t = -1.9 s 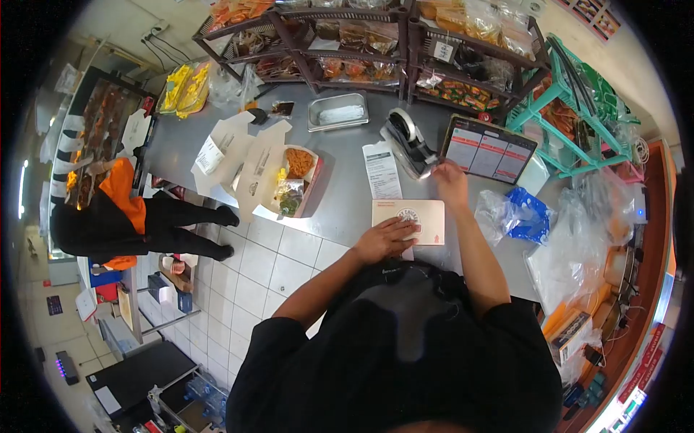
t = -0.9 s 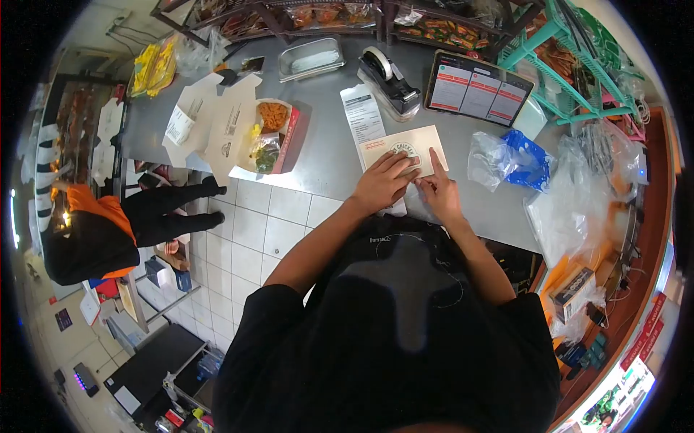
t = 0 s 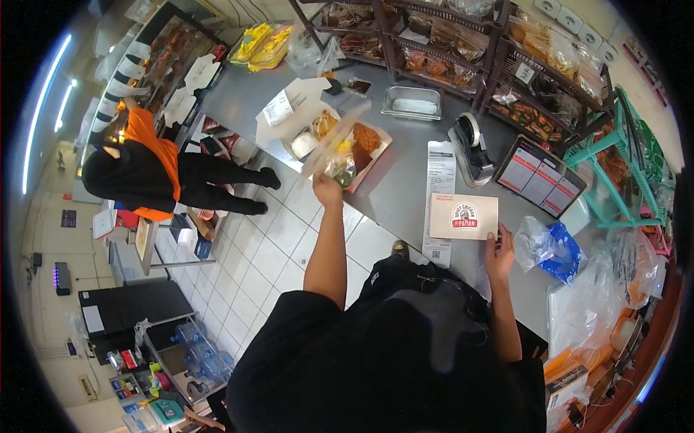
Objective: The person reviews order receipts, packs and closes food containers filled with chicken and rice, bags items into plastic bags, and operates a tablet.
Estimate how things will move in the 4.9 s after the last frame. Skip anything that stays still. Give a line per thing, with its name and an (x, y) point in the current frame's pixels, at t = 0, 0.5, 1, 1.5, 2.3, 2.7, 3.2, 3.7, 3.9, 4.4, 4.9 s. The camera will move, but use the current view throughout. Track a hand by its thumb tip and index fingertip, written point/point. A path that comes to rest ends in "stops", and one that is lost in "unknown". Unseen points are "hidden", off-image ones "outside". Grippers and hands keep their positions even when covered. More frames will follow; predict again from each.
cream takeaway box with chicken and sauce packets: (351, 155) (460, 208) (475, 220) stops
left hand: (320, 171)/(322, 169) (415, 184)/(423, 186) (434, 201)/(431, 196) (447, 182)/(445, 163) (463, 182)/(474, 170) (468, 183)/(470, 171) (443, 241)/(439, 217) (443, 219)/(431, 206) (443, 216)/(430, 203) (450, 221)/(446, 212) (448, 252)/(461, 222)
right hand: (491, 234)/(500, 224) (457, 226)/(470, 209) (477, 237)/(482, 228) (520, 199)/(536, 180) (518, 190)/(516, 178) (516, 194)/(514, 179) (509, 235)/(513, 223) (512, 226)/(513, 221) (513, 224)/(513, 220) (512, 228)/(514, 217) (497, 254)/(502, 231)

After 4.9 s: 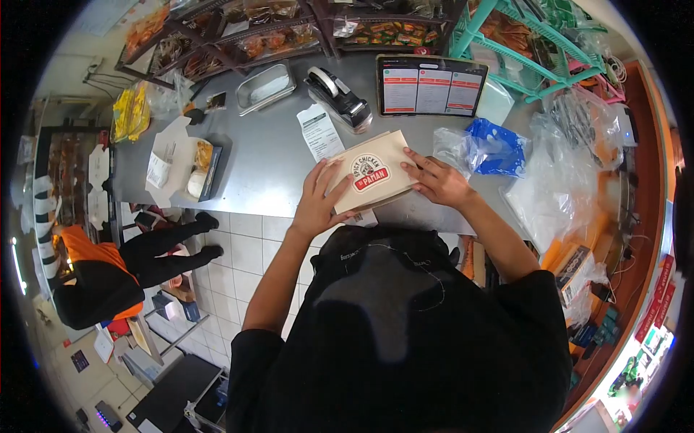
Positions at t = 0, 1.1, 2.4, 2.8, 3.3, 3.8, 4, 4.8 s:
left hand: (356, 215)/(354, 179) (383, 201)/(390, 187) (380, 197)/(386, 176) (381, 198)/(386, 178) (381, 198)/(388, 180) stops
right hand: (414, 188)/(403, 165) (353, 111)/(354, 95) (394, 194)/(411, 156) (427, 176)/(440, 143) (436, 113)/(434, 86) (415, 119)/(411, 94) stops

